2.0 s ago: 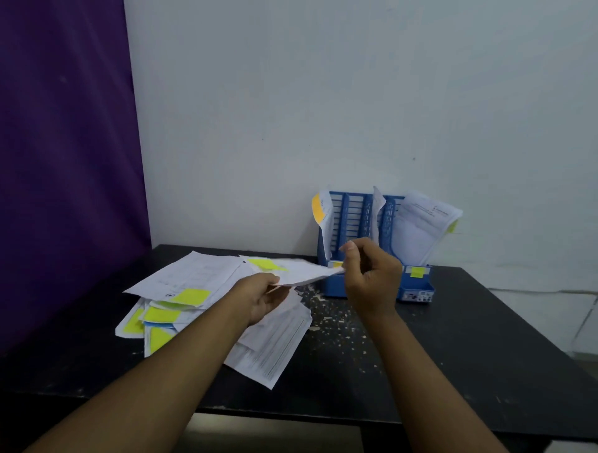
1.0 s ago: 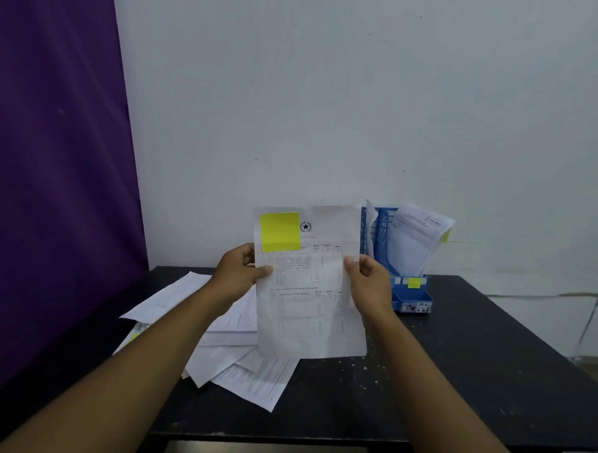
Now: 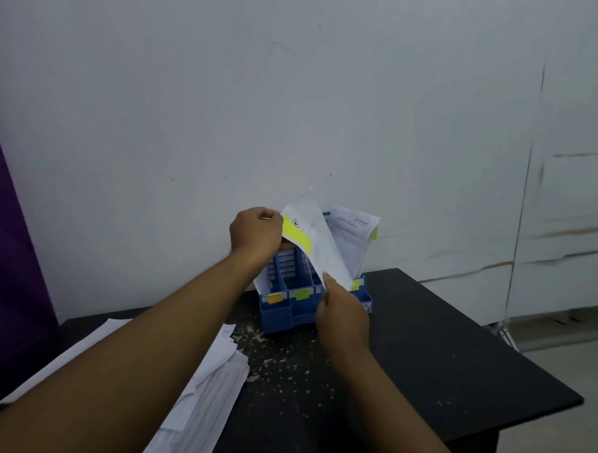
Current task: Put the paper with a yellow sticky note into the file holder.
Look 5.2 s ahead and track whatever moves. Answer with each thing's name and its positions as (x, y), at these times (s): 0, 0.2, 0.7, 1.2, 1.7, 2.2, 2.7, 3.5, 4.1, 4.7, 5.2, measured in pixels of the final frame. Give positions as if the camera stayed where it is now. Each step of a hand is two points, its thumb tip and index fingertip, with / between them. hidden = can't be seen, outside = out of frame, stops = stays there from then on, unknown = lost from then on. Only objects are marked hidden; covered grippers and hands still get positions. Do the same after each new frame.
star-emblem form with yellow sticky note: (316, 243) (322, 228) (335, 229) (336, 219) (333, 239) (346, 243) stops
printed form with green sticky note: hidden hidden hidden hidden hidden (184, 347) (184, 347) (184, 347) (150, 362) (45, 282) (153, 267)
left hand: (276, 219)/(284, 221) (300, 209)/(296, 205) (328, 187)/(323, 181) (327, 214)/(326, 209) (293, 251)/(297, 248) (174, 382)/(186, 377) (43, 437)/(30, 432) (56, 403)/(27, 419) (8, 356)/(19, 363) outside (15, 172)/(28, 191)
right hand: (323, 294)/(327, 272) (339, 279)/(338, 257) (344, 244)/(340, 242) (344, 243)/(338, 240) (341, 271)/(346, 252) (215, 360)/(212, 343) (147, 417)/(151, 399) (148, 417)/(149, 409) (160, 406)/(157, 401) (144, 305)/(144, 290) (176, 225)/(175, 227)

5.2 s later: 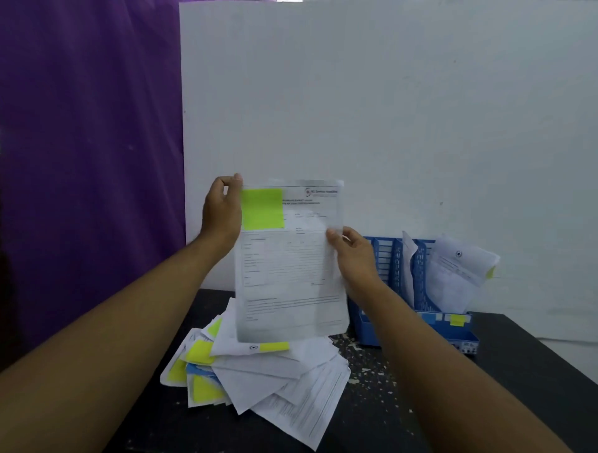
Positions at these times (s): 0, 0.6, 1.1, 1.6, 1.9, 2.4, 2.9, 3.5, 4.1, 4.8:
printed form with green sticky note: (290, 261) (318, 250) (356, 303) (372, 253) (385, 235) (385, 250) (385, 266) stops
star-emblem table sheet with yellow sticky note: (238, 341) (238, 341) (238, 341) (238, 341) (238, 341) (238, 341) (238, 341) (238, 341) (254, 326) (270, 355)
left hand: (239, 176)/(242, 190) (280, 206)/(271, 225) (332, 238)/(332, 261) (364, 227)/(366, 241) (381, 217)/(382, 233) (387, 239)/(390, 253) (364, 268)/(361, 259) (271, 354)/(275, 342) (254, 367)/(259, 361) (256, 354)/(249, 335)
right hand: (330, 231)/(326, 232) (362, 223)/(356, 225) (385, 279)/(405, 261) (386, 303)/(393, 283) (395, 288)/(394, 275) (394, 299)/(388, 280) (388, 299)/(393, 283) (317, 352)/(320, 329) (287, 373)/(289, 359) (298, 350)/(296, 354)

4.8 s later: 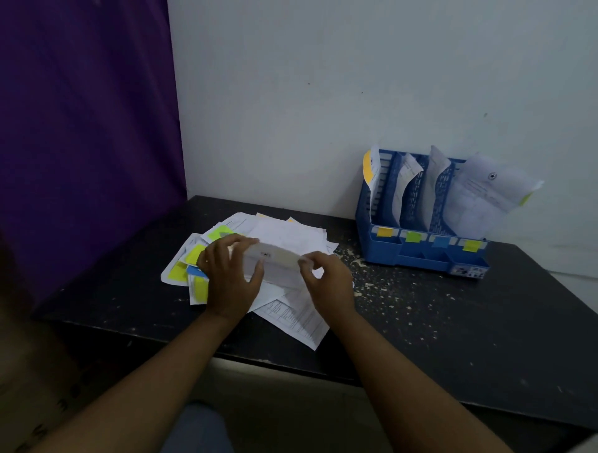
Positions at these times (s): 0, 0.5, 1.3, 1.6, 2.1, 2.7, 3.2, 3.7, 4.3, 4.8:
star-emblem table sheet with yellow sticky note: (274, 263) (294, 197) (335, 205) (348, 215) (393, 234) (474, 178) (512, 155) (491, 153) (481, 191) (482, 196)
left hand: (259, 261)/(252, 242) (290, 208)/(286, 189) (290, 158)/(285, 159) (303, 176)/(293, 196) (355, 164)/(333, 195) (454, 148)/(453, 169) (497, 140)/(501, 160) (504, 146)/(503, 170) (447, 200)/(448, 195) (324, 267)/(332, 262)
right hand: (304, 260)/(301, 264) (308, 197)/(286, 198) (387, 192)/(378, 206) (402, 194)/(392, 200) (446, 200)/(438, 204) (454, 233)/(473, 217) (489, 218)/(478, 214) (476, 208)/(468, 205) (471, 227)/(477, 215) (374, 265)/(376, 247)

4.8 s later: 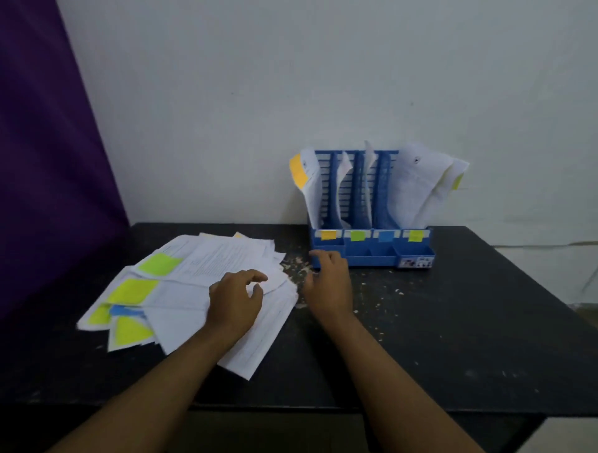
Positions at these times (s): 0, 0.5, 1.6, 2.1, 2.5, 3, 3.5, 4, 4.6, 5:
typed letter with green sticky note: (213, 262) (213, 262) (188, 283) (241, 232) (257, 210) (271, 245) (323, 186) (349, 162) (355, 156) (346, 171)
left hand: (258, 285)/(266, 278) (191, 315)/(193, 303) (162, 292)/(165, 282) (180, 229)/(188, 228) (189, 201)/(199, 212) (211, 208)/(200, 244) (296, 173)/(305, 204) (336, 155)/(341, 186) (344, 162)/(348, 181) (310, 207)/(315, 210)
right hand: (312, 274)/(312, 254) (230, 290)/(238, 269) (202, 299)/(208, 286) (273, 215)/(269, 215) (294, 187)/(289, 189) (308, 210)/(307, 211) (305, 247)/(331, 222) (353, 227)/(346, 215) (350, 207)/(346, 196) (346, 223)/(343, 215)

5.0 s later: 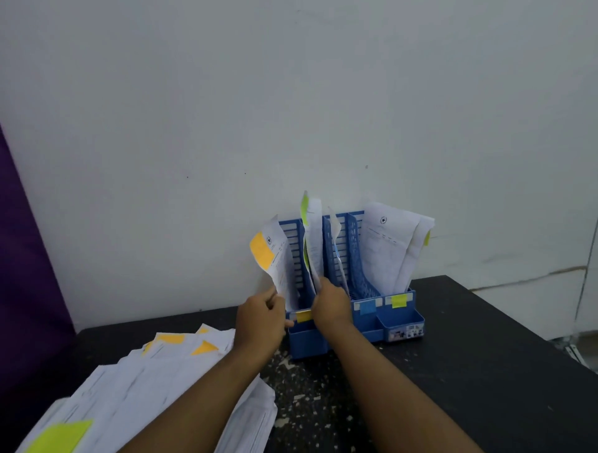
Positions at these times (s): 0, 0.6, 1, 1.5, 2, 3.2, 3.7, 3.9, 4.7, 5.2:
typed letter with green sticky note: (313, 241) (310, 244) (307, 257) stops
letterhead form with yellow sticky note: (126, 402) (126, 402) (126, 402) (126, 402) (126, 402) (120, 425) (124, 448) (109, 450) (210, 392) (303, 382)
left hand: (277, 294)/(283, 297) (252, 308)/(263, 305) (250, 312)/(244, 298) (223, 355)/(228, 342) outside outside outside outside (95, 351)/(108, 347) (232, 330)/(233, 350)
right hand: (322, 298)/(318, 289) (323, 302)/(318, 291) (323, 302)/(321, 301) (280, 338)/(286, 310) outside/(164, 445) outside outside outside/(155, 443) (253, 357)/(255, 345) (346, 319)/(350, 308)

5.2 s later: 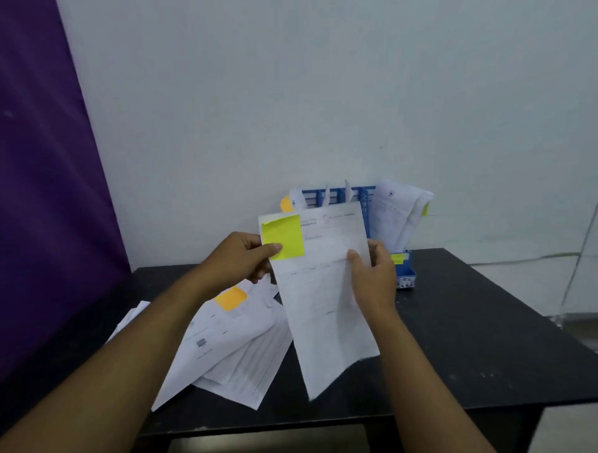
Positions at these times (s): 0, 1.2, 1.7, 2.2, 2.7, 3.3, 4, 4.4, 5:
letterhead form with yellow sticky note: (320, 294) (388, 190) (386, 209) (393, 215) stops
printed sheet with orange sticky note: (217, 336) (217, 336) (217, 336) (217, 336) (217, 336) (209, 350) (212, 313) (249, 288) (265, 292)
left hand: (277, 246)/(276, 260) (392, 175)/(394, 190) (361, 226)/(359, 221) (301, 274)/(302, 262) (193, 345)/(196, 331) (184, 330)/(167, 316) (159, 308)/(160, 310) (197, 283)/(194, 276) (203, 256)/(206, 269)
right hand: (353, 250)/(357, 244) (397, 225)/(394, 232) (386, 241)/(387, 235) (360, 267)/(365, 247) (255, 326)/(254, 309) (245, 339)/(245, 317) (251, 306)/(262, 293) (277, 267)/(273, 263) (293, 260)/(289, 257)

